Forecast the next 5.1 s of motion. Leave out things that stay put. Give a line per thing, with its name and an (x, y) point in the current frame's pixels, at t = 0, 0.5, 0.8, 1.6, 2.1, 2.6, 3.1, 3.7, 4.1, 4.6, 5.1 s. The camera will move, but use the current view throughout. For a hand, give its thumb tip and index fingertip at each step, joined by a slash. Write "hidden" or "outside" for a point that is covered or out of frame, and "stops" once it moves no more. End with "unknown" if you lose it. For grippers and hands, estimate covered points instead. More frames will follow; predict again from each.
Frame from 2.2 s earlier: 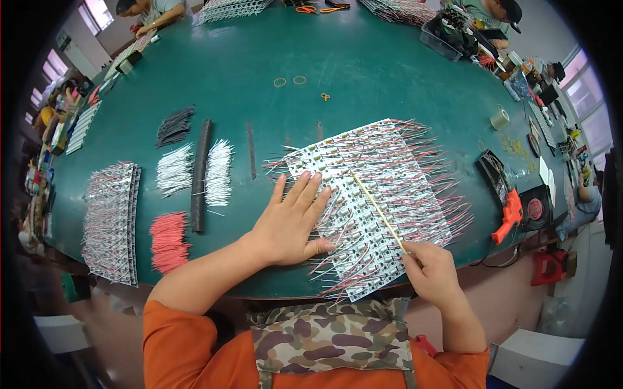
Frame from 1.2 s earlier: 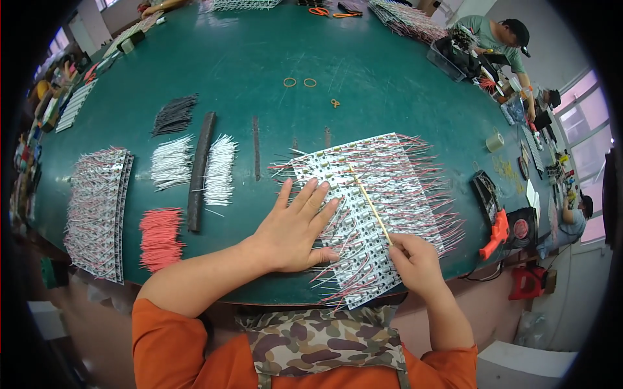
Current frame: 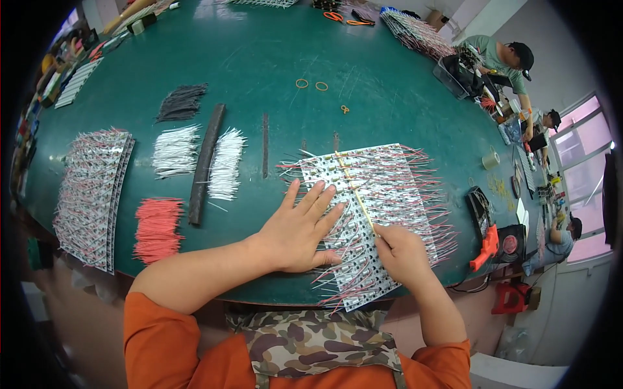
white circuit board panel with red and white wires: (369, 221) (368, 221) (370, 221) (376, 224) (376, 224) (376, 224) (365, 224) (367, 206) (371, 209) (375, 215) (367, 213)
thin wooden stick: (356, 194) (347, 181) (344, 180) (334, 176) (302, 200) (386, 208) (382, 219) (460, 189) stops
orange soldering gun: (489, 242) (489, 242) (489, 242) (489, 242) (489, 242) (489, 242) (489, 242) (489, 242) (486, 244) (501, 251) (489, 253)
right hand: (378, 240)/(376, 227) (362, 230)/(360, 218) (360, 230)/(357, 216) (351, 227)/(352, 224) (331, 244)/(329, 236) (402, 260)/(402, 247) (397, 270)/(399, 259) (462, 223)/(464, 215) (478, 251)/(486, 257) (491, 257)/(491, 254) (475, 265)/(471, 263)

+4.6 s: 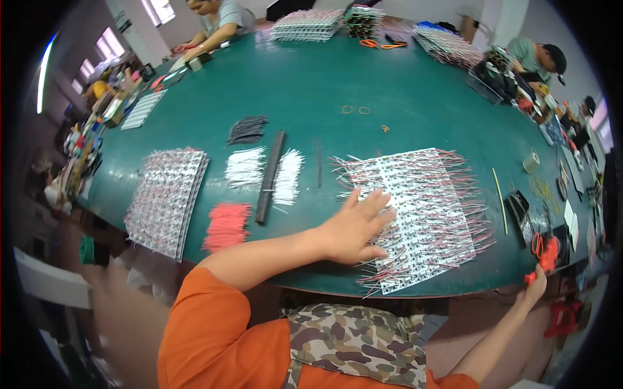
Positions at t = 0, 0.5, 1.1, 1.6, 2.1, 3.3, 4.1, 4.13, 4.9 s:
orange soldering gun: (548, 255) (530, 254) (524, 251) (518, 250) stops
left hand: (377, 251)/(387, 209) (261, 189)/(259, 184) (271, 184)/(268, 186) (277, 188)/(282, 182) (281, 164)/(289, 154) (301, 165)/(297, 153) (309, 223)/(301, 179) (308, 217)/(301, 174) (277, 168)/(281, 165)
right hand: (538, 262)/(538, 260) (517, 267)/(513, 266) (510, 266)/(506, 265) (504, 267)/(502, 260) stops

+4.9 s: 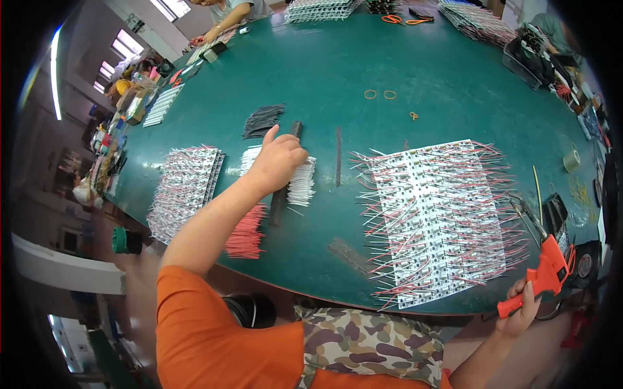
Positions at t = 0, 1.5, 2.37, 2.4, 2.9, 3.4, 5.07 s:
orange soldering gun: (550, 266) (549, 271) (549, 270) (549, 270) (547, 271) (545, 278) (520, 217)
small bunch of white wires: (308, 161) (311, 151) (314, 140) (315, 140) hidden hidden hidden
left hand: (299, 161)/(303, 157) (292, 149)/(294, 145) (298, 138)/(300, 137) (300, 138)/(302, 137) (307, 133)/(309, 131) (336, 122)/(333, 119) (381, 173)/(389, 168)
right hand: (531, 283)/(533, 274) (530, 287)/(535, 274) (529, 286)/(531, 276) (529, 286)/(531, 276) (528, 287)/(530, 276) (525, 293)/(530, 279) (504, 253)/(512, 217)

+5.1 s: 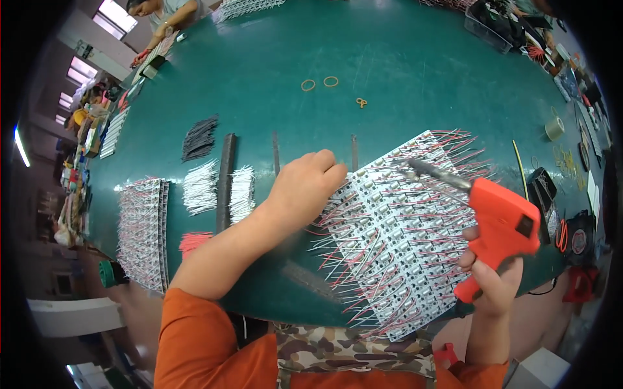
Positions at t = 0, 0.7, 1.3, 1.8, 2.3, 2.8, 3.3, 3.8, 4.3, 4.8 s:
orange soldering gun: (501, 221) (440, 226) (428, 225) (435, 226) (427, 226) (437, 226) (432, 228) (442, 236) (433, 243) (428, 244)
left hand: (330, 181)/(338, 174) (334, 189)/(342, 181) (335, 190)/(345, 180) (333, 190)/(344, 180) (334, 190)/(344, 180) (333, 189)/(344, 181) (333, 189)/(344, 181) (335, 192)/(344, 184) (341, 200)/(348, 193) (340, 201)/(348, 193)
right hand: (482, 268)/(492, 218) (425, 258)/(425, 233) (416, 258)/(418, 235) (419, 260)/(422, 241) (417, 258)/(419, 235) (420, 260)/(423, 236) (419, 260)/(423, 236) (425, 266)/(432, 241) (420, 275)/(429, 240) (418, 276)/(426, 239)

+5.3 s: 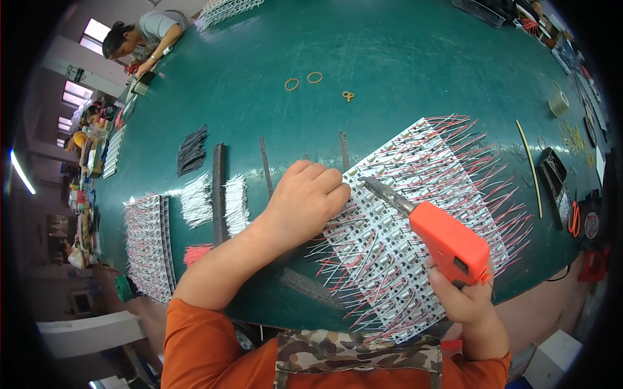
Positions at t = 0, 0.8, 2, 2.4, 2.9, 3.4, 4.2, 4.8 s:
orange soldering gun: (448, 241) (447, 253) (432, 237) (437, 232) (431, 234) (426, 232) (420, 232) (428, 230)
left hand: (336, 200)/(337, 196) (340, 210)/(348, 200) (328, 191)/(337, 181) (324, 187)/(330, 179) (322, 194)/(335, 184) stops
right hand: (430, 276)/(434, 251) (432, 287)/(437, 258) (421, 273)/(429, 231) (424, 268)/(429, 242) (420, 270)/(429, 231) (415, 271)/(423, 227) (414, 269)/(421, 226) (417, 265)/(419, 237)

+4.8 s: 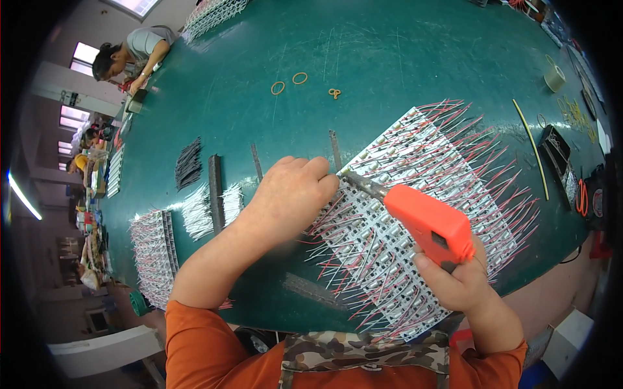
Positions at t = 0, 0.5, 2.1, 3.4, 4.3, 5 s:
orange soldering gun: (428, 224) (437, 224) (434, 242) (433, 240) (443, 240) (451, 245)
right hand: (419, 261)/(419, 233) (424, 262)/(428, 235) (426, 281)/(432, 235) (425, 279)/(435, 233) (431, 281)/(439, 236) (437, 281)/(441, 255)

